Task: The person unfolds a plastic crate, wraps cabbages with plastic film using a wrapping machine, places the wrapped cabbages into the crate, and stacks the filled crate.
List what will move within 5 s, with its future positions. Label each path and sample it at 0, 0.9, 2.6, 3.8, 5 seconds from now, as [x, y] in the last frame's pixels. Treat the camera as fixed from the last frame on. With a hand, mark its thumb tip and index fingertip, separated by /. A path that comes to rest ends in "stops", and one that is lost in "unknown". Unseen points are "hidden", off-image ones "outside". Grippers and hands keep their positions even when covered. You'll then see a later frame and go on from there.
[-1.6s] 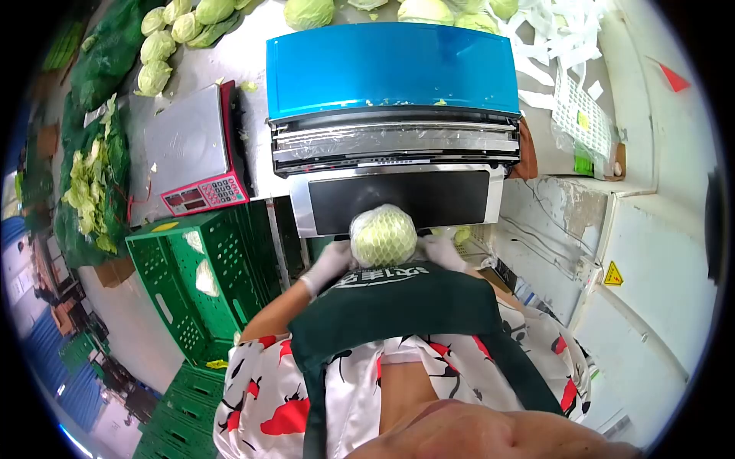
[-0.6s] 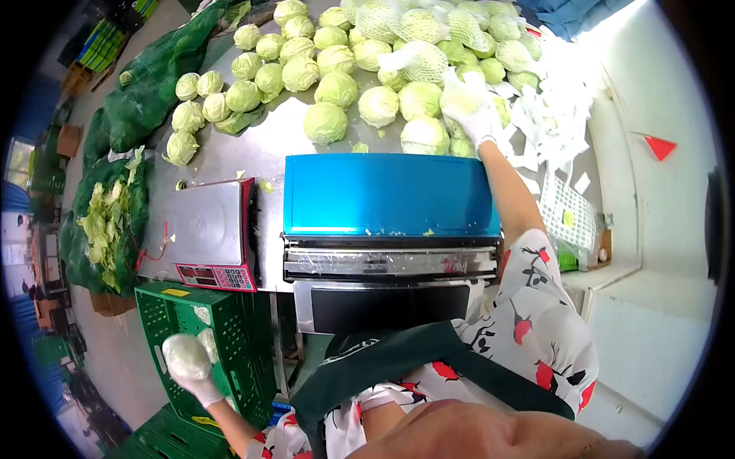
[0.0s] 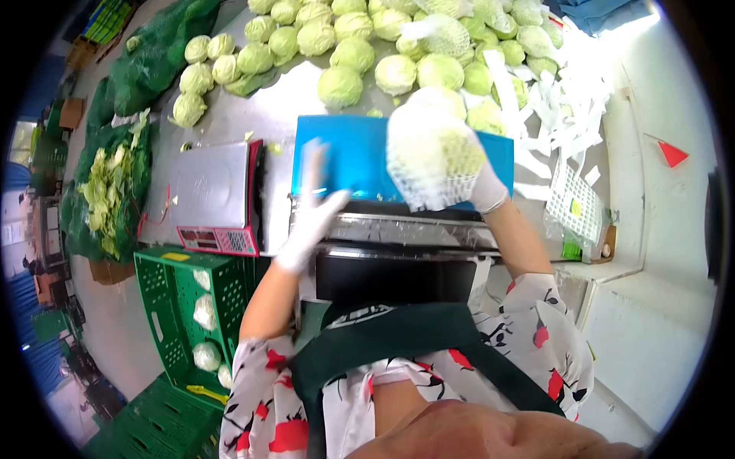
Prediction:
cabbage in white foam net: [434, 155] [410, 185] [386, 305] [180, 338] [184, 328]
cabbage in white foam net: [443, 37] hidden hidden [445, 4] [198, 182]
left hand: [350, 193]/[321, 144] [325, 263]/[334, 256] [332, 307]/[337, 307] [158, 349]/[168, 341] [204, 189]/[184, 178]
right hand: [451, 140]/[431, 126] [476, 265]/[469, 258] [432, 312]/[431, 314] [429, 16]/[458, 32] [457, 105]/[492, 85]

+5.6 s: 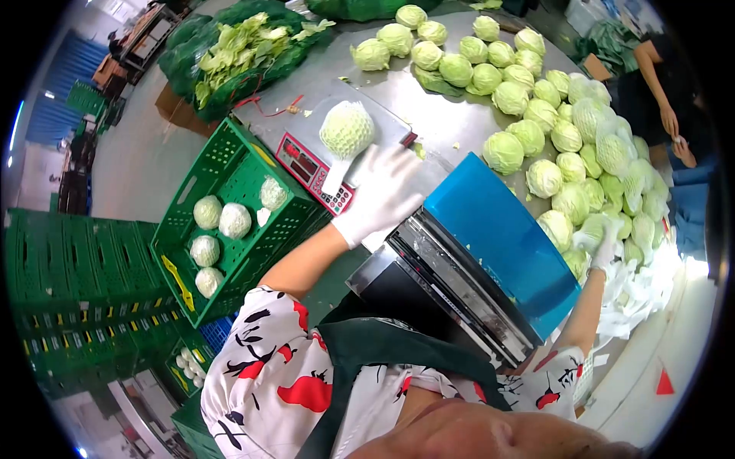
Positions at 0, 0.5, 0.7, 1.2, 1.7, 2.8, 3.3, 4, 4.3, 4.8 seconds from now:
cabbage in white foam net: [347, 129] [347, 129] [347, 129] [347, 129] [347, 129] [347, 129] [347, 129] [359, 134] [482, 218] [515, 262]
cabbage in white foam net: [595, 233] [529, 260] [522, 263] [522, 263] [528, 259] [403, 341] [382, 347] [210, 249] [212, 270] hidden
left hand: [417, 195]/[417, 157] [515, 280]/[528, 237] [483, 267]/[493, 224] [422, 291]/[435, 295] [503, 283]/[536, 226] [373, 318]/[372, 321] [409, 304]/[421, 266] [196, 230]/[197, 222] [347, 220]/[352, 191] [427, 248]/[436, 211]
right hand: [598, 228]/[613, 228] [530, 260]/[550, 247] [541, 297]/[565, 295] [503, 369]/[502, 361] [511, 290]/[553, 254] [426, 369]/[424, 371] [402, 318]/[400, 307] [357, 124]/[367, 116] [491, 214]/[493, 200] [517, 322]/[540, 334]

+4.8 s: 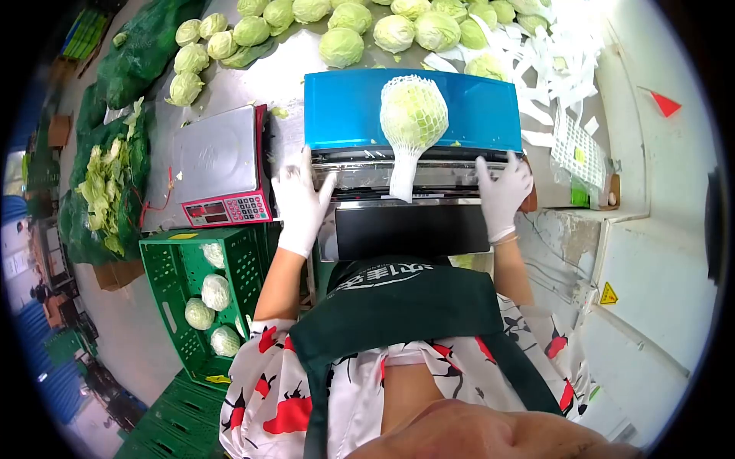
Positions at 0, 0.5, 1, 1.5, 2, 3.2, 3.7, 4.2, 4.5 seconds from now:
cabbage in white foam net: [413, 112] [413, 112] [407, 105] [409, 247] [405, 256] [180, 274] [187, 264] [193, 253] [193, 253]
left hand: [336, 174]/[311, 142] [323, 265]/[334, 257] [396, 137]/[394, 75] [399, 225]/[408, 238] [351, 262]/[355, 255] [164, 287]/[170, 269] [172, 202]/[173, 194] [391, 2]/[384, 7] outside
right hand: [476, 157]/[507, 147] [516, 240]/[509, 241] [424, 135]/[426, 83] [431, 230]/[415, 249] [461, 260]/[457, 262] [447, 9]/[480, 6] outside outside outside

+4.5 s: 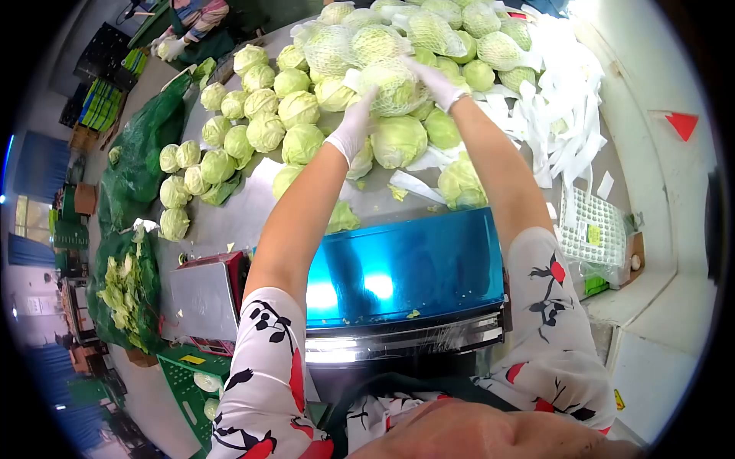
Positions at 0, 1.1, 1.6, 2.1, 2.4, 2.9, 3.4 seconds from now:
cabbage in white foam net: [390, 87] [342, 334] [342, 334] [352, 331] [379, 418] [380, 404] [403, 398]
left hand: [376, 86]/[363, 97] [301, 360]/[262, 340] [274, 440]/[260, 402] [344, 361]/[330, 300] [359, 421]/[373, 402] [328, 421]/[329, 407] [376, 415]/[374, 411]
right hand: [404, 59]/[401, 62] [442, 346]/[468, 335] [463, 442]/[456, 430] [374, 358]/[375, 305] [398, 415]/[395, 400] [439, 406]/[437, 407] [401, 408]/[401, 406]

